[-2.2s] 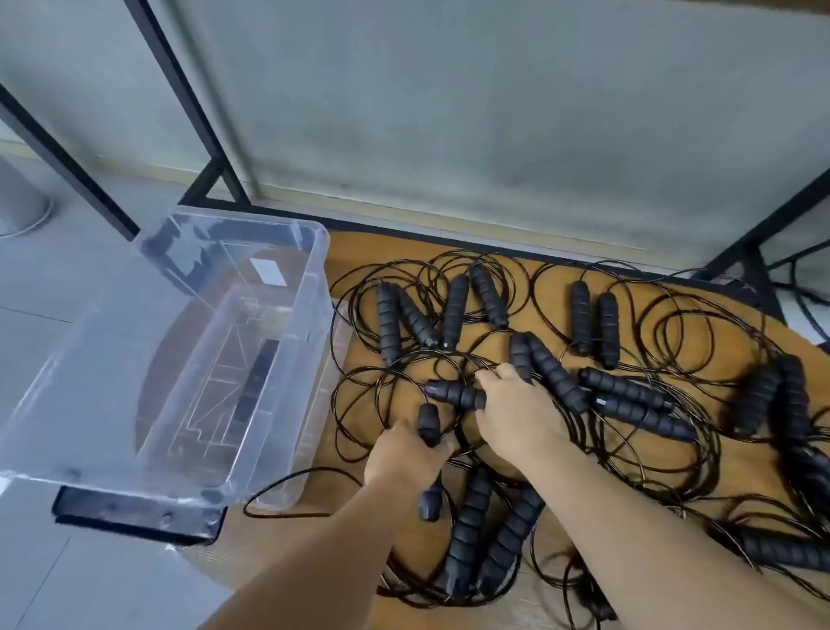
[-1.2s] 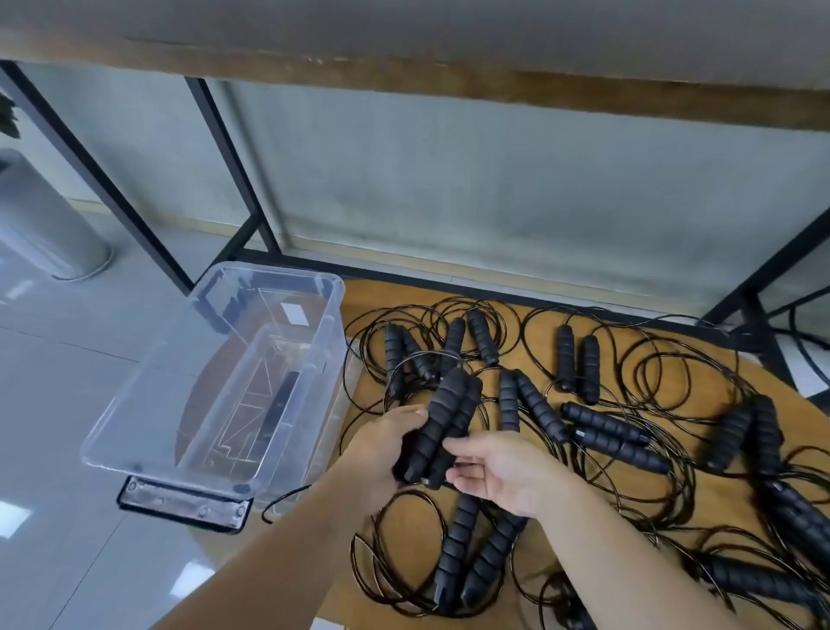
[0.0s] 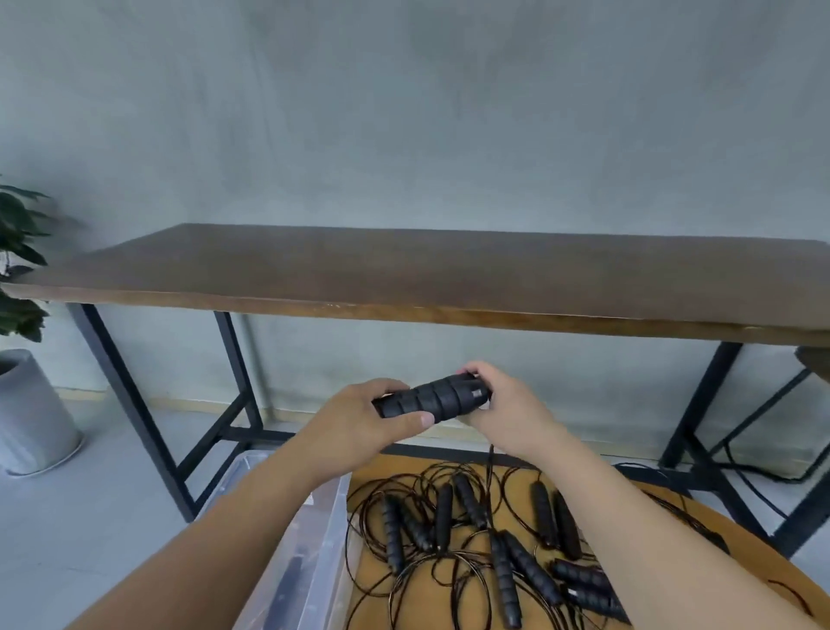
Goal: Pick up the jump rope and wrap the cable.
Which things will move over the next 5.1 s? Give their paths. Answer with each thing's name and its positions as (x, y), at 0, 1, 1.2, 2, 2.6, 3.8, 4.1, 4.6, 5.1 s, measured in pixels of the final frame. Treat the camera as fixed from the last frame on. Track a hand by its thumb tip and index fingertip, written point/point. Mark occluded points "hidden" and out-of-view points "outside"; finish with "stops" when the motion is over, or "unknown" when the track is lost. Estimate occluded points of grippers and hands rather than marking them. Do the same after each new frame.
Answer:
black jump rope with foam handles: (434, 399) (427, 352) (432, 353) (463, 431) (469, 440) (458, 410) (468, 397) (461, 368) (444, 344)
left hand: (431, 411)/(417, 391) (419, 340)/(442, 370) (425, 344)/(454, 370) (468, 469)/(468, 401) (444, 484)/(445, 445) (442, 428)/(456, 388) (440, 427)/(468, 386) (438, 402)/(454, 371) (440, 366)/(439, 304)
right hand: (452, 410)/(450, 378) (423, 377)/(422, 430) (424, 384)/(430, 436) (456, 411)/(462, 422) (444, 404)/(452, 403) (453, 390)/(460, 394) (465, 361)/(469, 366) (472, 371)/(462, 374) (438, 383)/(439, 409)

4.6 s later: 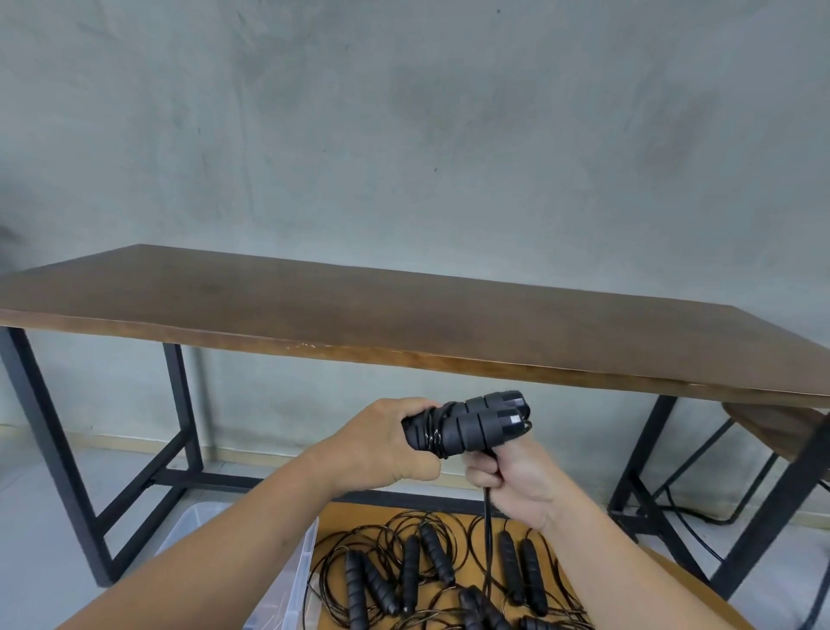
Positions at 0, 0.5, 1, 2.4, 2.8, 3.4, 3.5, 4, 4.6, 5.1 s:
black jump rope with foam handles: (456, 426) (438, 401) (443, 421) (443, 398) (453, 431) (469, 422) (464, 412) (441, 413) (459, 493) (456, 520)
left hand: (436, 463)/(452, 430) (433, 422)/(432, 359) (436, 437)/(442, 386) (432, 408)/(422, 379) (436, 440)/(442, 411) (485, 456)/(468, 419) (478, 443)/(462, 402) (439, 421)/(440, 374) (467, 502)/(472, 453) (475, 566)/(478, 492)
right hand: (464, 428)/(456, 432) (432, 441)/(431, 468) (448, 420)/(460, 418) (446, 423)/(448, 438) (451, 428)/(460, 430) (479, 393)/(478, 411) (485, 401)/(478, 411) (442, 447)/(441, 476) (463, 474)/(467, 472) (471, 493)/(463, 507)

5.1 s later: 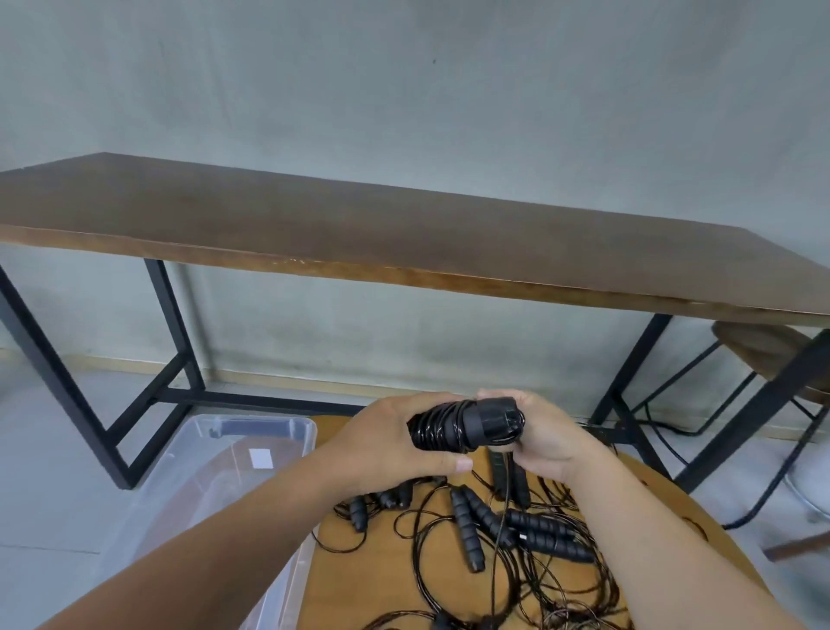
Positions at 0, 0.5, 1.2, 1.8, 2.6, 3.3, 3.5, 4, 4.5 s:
black jump rope with foam handles: (453, 425) (427, 379) (452, 422) (443, 362) (428, 389) (444, 420) (449, 418) (459, 409) (426, 414)
left hand: (472, 464)/(476, 399) (437, 403)/(423, 349) (440, 441)/(450, 406) (440, 403)/(459, 343) (420, 398)/(428, 345) (477, 458)/(469, 394) (483, 450)/(482, 396) (483, 437)/(488, 395) (463, 382)/(465, 345)
right hand: (468, 401)/(460, 413) (435, 419)/(422, 444) (458, 402)/(465, 402) (466, 365)/(450, 378) (450, 440)/(447, 445) (461, 397)/(459, 399) (470, 376)/(464, 376) (457, 371)/(454, 377) (480, 378)/(458, 377)

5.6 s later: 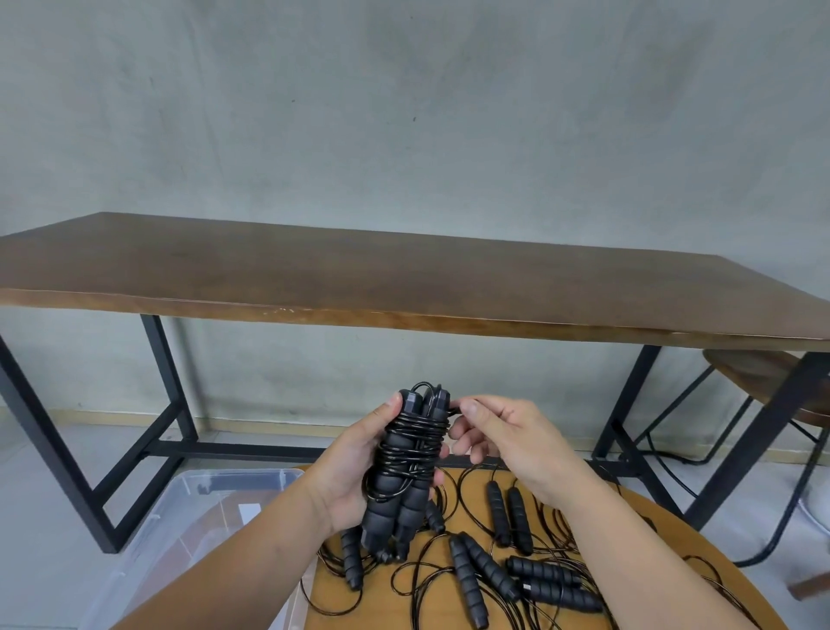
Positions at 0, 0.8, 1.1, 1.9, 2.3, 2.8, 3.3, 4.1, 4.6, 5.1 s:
black jump rope with foam handles: (407, 468) (411, 431) (423, 438) (432, 454) (428, 454) (420, 448) (419, 455) (423, 484) (415, 461) (422, 462)
left hand: (402, 394)/(445, 422) (438, 430)/(436, 406) (451, 458)/(435, 403) (464, 472)/(444, 413) (454, 474)/(439, 418) (441, 464)/(431, 421) (446, 470)/(433, 432) (449, 500)/(436, 466) (444, 476)/(424, 441) (448, 476)/(426, 438)
right hand: (462, 406)/(443, 413) (466, 404)/(437, 403) (470, 401)/(454, 400) (484, 385)/(469, 403) (474, 425)/(469, 423) (472, 428)/(459, 417) (459, 464)/(452, 439) (461, 471)/(455, 476) (456, 448)/(453, 452) (459, 457)/(452, 448)

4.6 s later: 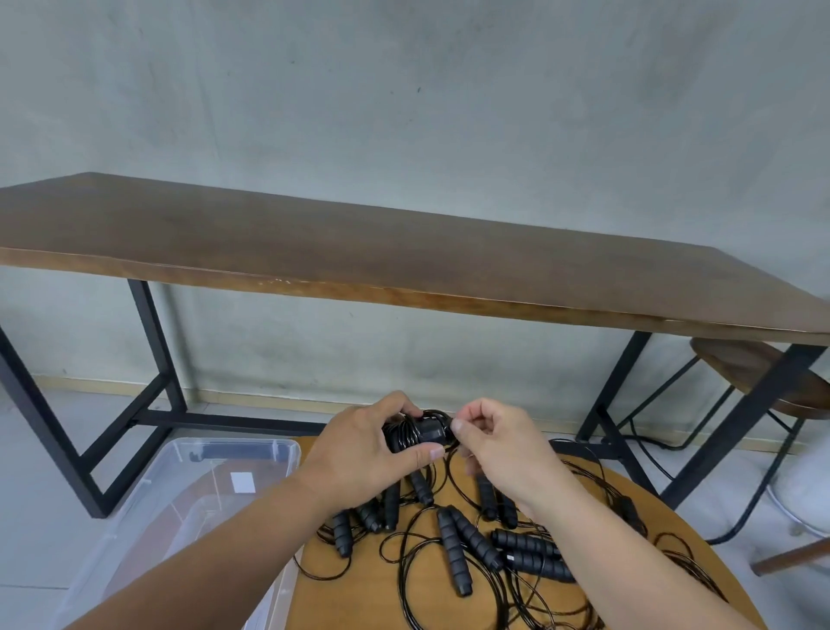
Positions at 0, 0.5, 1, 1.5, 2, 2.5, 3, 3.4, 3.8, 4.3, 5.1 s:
black jump rope with foam handles: (414, 433) (420, 434) (425, 449) (433, 467) (427, 444) (416, 397) (428, 429) (433, 415) (433, 442) (434, 460) (483, 487)
left hand: (443, 447)/(422, 414) (446, 447)/(425, 411) (451, 465)/(435, 425) (460, 479)/(456, 446) (452, 458)/(441, 414) (440, 396)/(430, 378) (421, 384)/(436, 428) (422, 372)/(436, 415) (422, 385)/(441, 421) (437, 399)/(442, 428) (478, 404)/(503, 441)
right hand: (455, 421)/(451, 425) (457, 430)/(451, 422) (467, 451)/(451, 432) (470, 459)/(466, 448) (458, 444)/(452, 460) (455, 432)/(463, 439) (458, 406)/(450, 418) (454, 357)/(461, 417) (454, 383)/(451, 418) (458, 406)/(448, 427) (485, 424)/(475, 427)

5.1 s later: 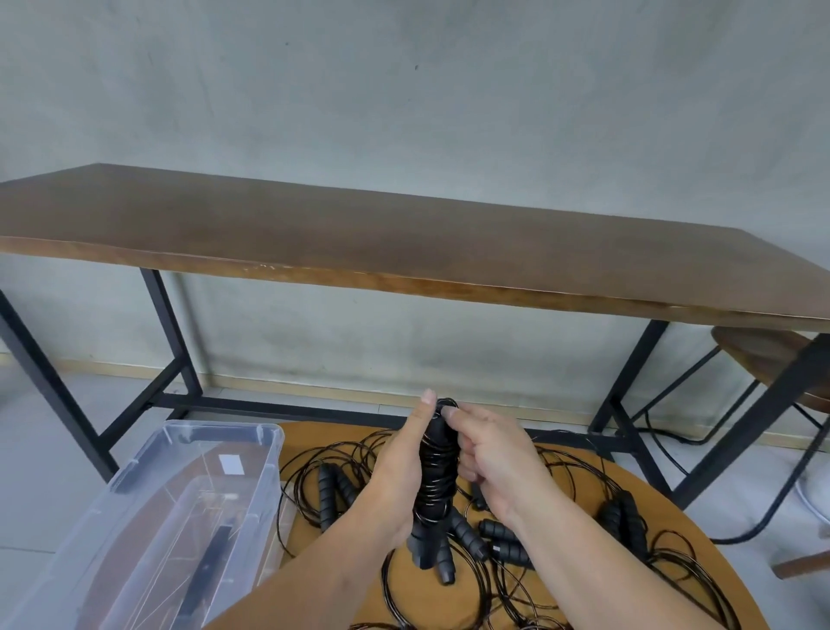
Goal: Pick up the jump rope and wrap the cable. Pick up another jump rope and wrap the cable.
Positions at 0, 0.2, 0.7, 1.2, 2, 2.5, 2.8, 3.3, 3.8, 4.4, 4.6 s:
black jump rope with foam handles: (436, 478) (441, 480) (463, 482) (413, 463) (379, 452) (336, 556) (317, 563) (298, 575) (299, 575) (306, 589) (306, 585)
left hand: (433, 392)/(464, 431) (436, 406)/(458, 432) (454, 432)/(462, 447) (408, 402)/(419, 425) (354, 427)/(374, 415) (317, 547)/(334, 522) (301, 572)/(308, 540) (283, 595)/(287, 556) (280, 594)/(286, 550) (281, 620)/(289, 581) (289, 594)/(294, 578)
right hand: (444, 413)/(431, 416) (450, 416)/(437, 407) (475, 431)/(466, 400) (427, 418)/(419, 406) (378, 440)/(374, 441) (343, 563)/(341, 558) (317, 578)/(320, 577) (295, 595)/(304, 597) (298, 591)/(308, 594) (325, 591)/(323, 590) (344, 582)/(343, 587)

